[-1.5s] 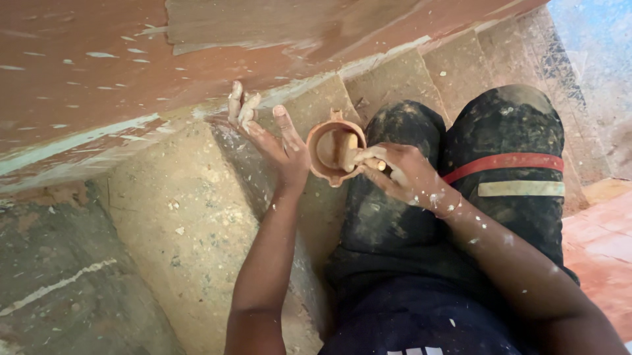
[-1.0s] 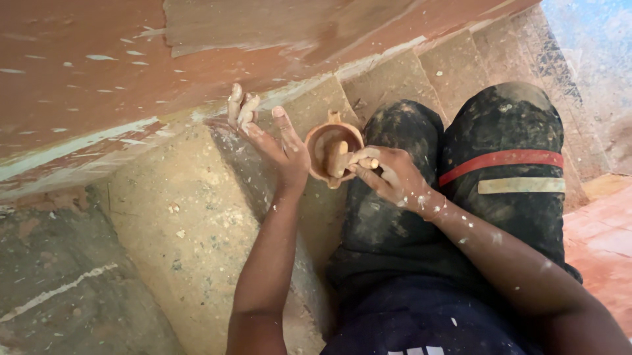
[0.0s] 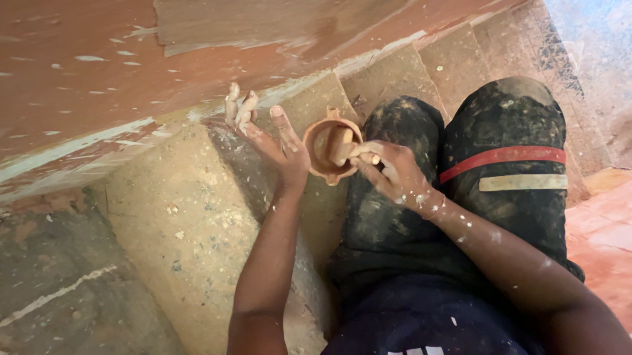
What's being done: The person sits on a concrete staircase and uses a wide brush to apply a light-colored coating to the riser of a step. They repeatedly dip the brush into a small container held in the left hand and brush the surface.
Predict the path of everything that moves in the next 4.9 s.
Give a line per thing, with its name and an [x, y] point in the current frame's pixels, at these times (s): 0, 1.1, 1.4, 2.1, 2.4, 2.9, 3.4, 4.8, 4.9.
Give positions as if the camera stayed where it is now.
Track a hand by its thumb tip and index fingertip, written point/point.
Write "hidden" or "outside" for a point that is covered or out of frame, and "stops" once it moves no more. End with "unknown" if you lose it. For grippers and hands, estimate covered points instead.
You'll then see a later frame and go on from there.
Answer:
wide wooden paintbrush: [350, 150] [352, 150] [353, 149] [350, 149] [352, 154] [348, 152] [350, 154] [386, 142] [391, 141]
right hand: [357, 163]/[355, 150] [360, 165]/[357, 153] [361, 163]/[358, 153] [356, 166]/[358, 152] [356, 163]/[361, 151] [353, 169]/[355, 156] [356, 166]/[358, 155] [410, 137]/[415, 135] [416, 137]/[417, 135]

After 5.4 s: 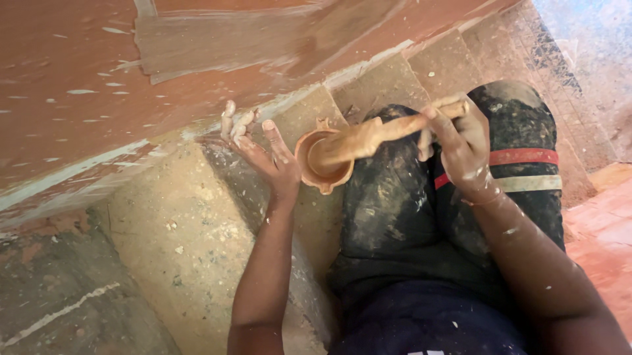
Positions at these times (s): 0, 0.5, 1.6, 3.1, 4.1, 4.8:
wide wooden paintbrush: [376, 134] [368, 135] [344, 151] [299, 69] [299, 63] [357, 70]
left hand: [266, 122]/[250, 114] [265, 121]/[250, 114] [247, 143]/[238, 123] [248, 122]/[218, 120] [251, 118]/[227, 118] [248, 120]/[225, 117]
right hand: [433, 109]/[427, 118] [406, 105]/[420, 131] [415, 163]/[387, 153] [336, 115]/[337, 75] [332, 109]/[337, 71] [377, 119]/[384, 75]

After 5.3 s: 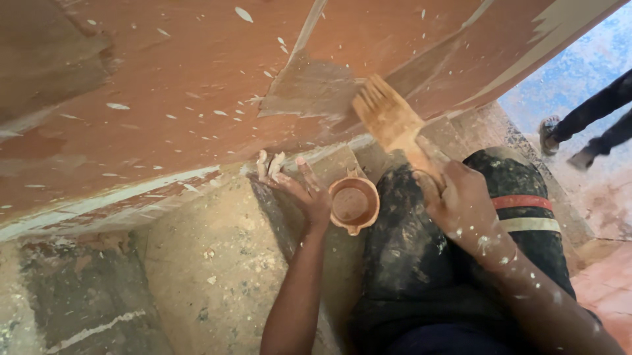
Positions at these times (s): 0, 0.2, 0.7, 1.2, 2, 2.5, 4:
wide wooden paintbrush: [400, 129] [373, 133] [380, 126] [404, 126] [409, 120] [462, 98] [447, 107]
left hand: [299, 160]/[278, 155] [299, 160]/[258, 164] [306, 158]/[275, 156] [324, 157]/[278, 152] [323, 162]/[277, 153] [324, 163]/[288, 162] [312, 164]/[272, 156]
right hand: [418, 180]/[423, 146] [393, 184]/[395, 147] [402, 178]/[408, 145] [418, 172]/[419, 148] [432, 173]/[427, 167] [472, 152]/[475, 138] [454, 155]/[470, 156]

